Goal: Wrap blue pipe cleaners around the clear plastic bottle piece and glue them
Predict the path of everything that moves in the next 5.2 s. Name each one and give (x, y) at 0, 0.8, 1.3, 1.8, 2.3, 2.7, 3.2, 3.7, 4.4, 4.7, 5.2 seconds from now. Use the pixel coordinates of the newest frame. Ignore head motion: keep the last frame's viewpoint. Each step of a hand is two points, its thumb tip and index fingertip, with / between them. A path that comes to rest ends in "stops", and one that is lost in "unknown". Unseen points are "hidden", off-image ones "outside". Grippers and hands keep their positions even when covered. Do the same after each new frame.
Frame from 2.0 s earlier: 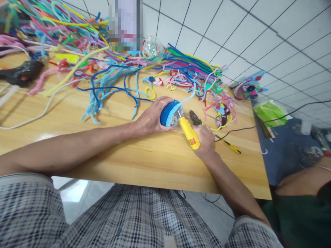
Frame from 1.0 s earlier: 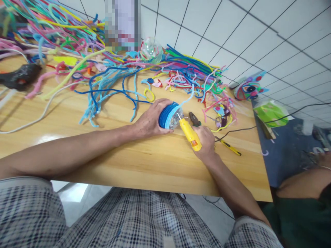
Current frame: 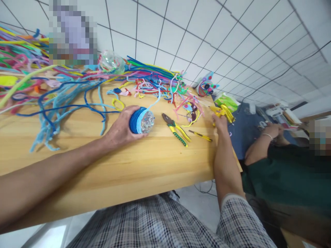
thin yellow and black craft knife: (201, 136) (195, 135) (138, 122) (123, 121) (123, 124) (124, 119) (123, 124) (126, 126) (121, 125) stops
left hand: (146, 134)/(140, 109) (148, 137)/(140, 108) (149, 137)/(143, 108) (149, 138)/(145, 110) (149, 138)/(145, 110) (150, 138)/(144, 109) (149, 138)/(146, 110) (150, 137)/(145, 109) (148, 138)/(147, 111) stops

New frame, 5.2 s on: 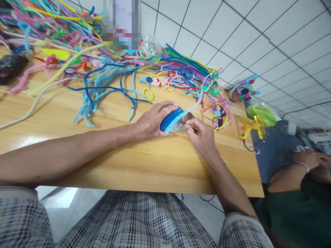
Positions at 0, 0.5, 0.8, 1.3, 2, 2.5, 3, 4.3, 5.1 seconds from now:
thin yellow and black craft knife: (189, 126) (188, 128) (189, 127) (189, 128) (188, 127) (187, 129) (186, 125) (177, 130) (178, 128)
left hand: (169, 135)/(178, 108) (169, 135)/(178, 108) (170, 134)/(178, 108) (170, 134)/(178, 108) (170, 134)/(178, 108) (170, 135)/(178, 108) (173, 136)/(173, 104) stops
right hand: (185, 125)/(184, 129) (184, 127)/(183, 130) (185, 126)/(184, 128) (184, 127)/(182, 129) (184, 127)/(181, 128) (184, 128)/(181, 129) (186, 126)/(185, 126) (175, 132)/(181, 140) (176, 127)/(175, 136)

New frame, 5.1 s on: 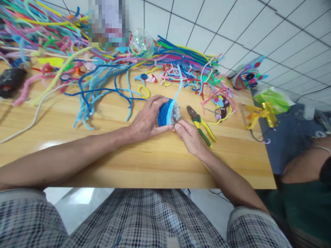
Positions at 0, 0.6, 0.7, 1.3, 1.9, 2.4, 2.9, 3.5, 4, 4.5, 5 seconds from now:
thin yellow and black craft knife: (176, 123) (176, 123) (176, 123) (176, 121) (186, 119) (190, 122) (189, 121) (185, 123) (182, 123) stops
right hand: (174, 123)/(175, 132) (173, 126)/(173, 133) (174, 126)/(174, 133) (174, 123)/(175, 130) (181, 122)/(183, 126) (179, 120)/(180, 121) (180, 122)/(183, 117) (179, 123)/(179, 125) (177, 124)/(177, 125) (179, 124)/(179, 127) (179, 124)/(180, 129)

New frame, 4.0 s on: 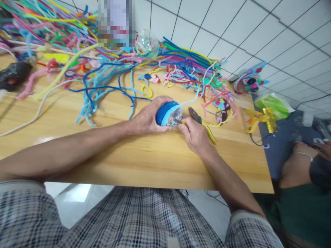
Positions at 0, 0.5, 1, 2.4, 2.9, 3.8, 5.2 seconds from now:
thin yellow and black craft knife: (184, 124) (184, 124) (184, 124) (183, 121) (188, 120) (182, 131) (180, 135)
left hand: (171, 131)/(174, 102) (171, 130)/(174, 102) (171, 130)/(174, 103) (173, 130)/(174, 103) (172, 128)/(172, 101) (171, 110)/(164, 115) (152, 97)/(158, 98)
right hand: (179, 125)/(178, 126) (180, 125)/(180, 128) (180, 125)/(181, 130) (180, 120)/(182, 129) (188, 120)/(183, 123) (180, 135)/(178, 139) (181, 136)/(177, 141)

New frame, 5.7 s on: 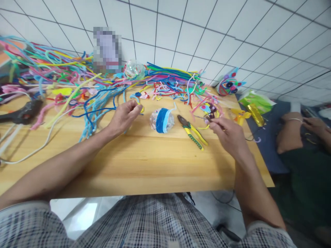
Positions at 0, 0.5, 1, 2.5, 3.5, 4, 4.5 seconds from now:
thin yellow and black craft knife: (210, 121) (229, 134) (231, 139) stops
left hand: (142, 107)/(135, 114) (144, 99)/(143, 103) (191, 119)/(178, 132) (162, 129)/(160, 109) (157, 120)/(158, 110) (162, 126)/(160, 109) (155, 114)/(155, 105)
right hand: (210, 124)/(206, 126) (223, 130)/(226, 132) (190, 135)/(190, 124) (170, 126)/(166, 114) (201, 113)/(199, 108) unknown

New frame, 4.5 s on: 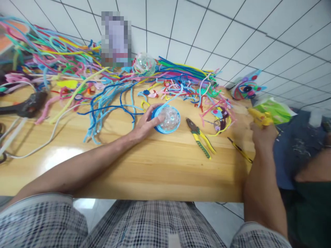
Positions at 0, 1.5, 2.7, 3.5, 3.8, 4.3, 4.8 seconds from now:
left hand: (164, 119)/(164, 107) (172, 134)/(168, 109) stops

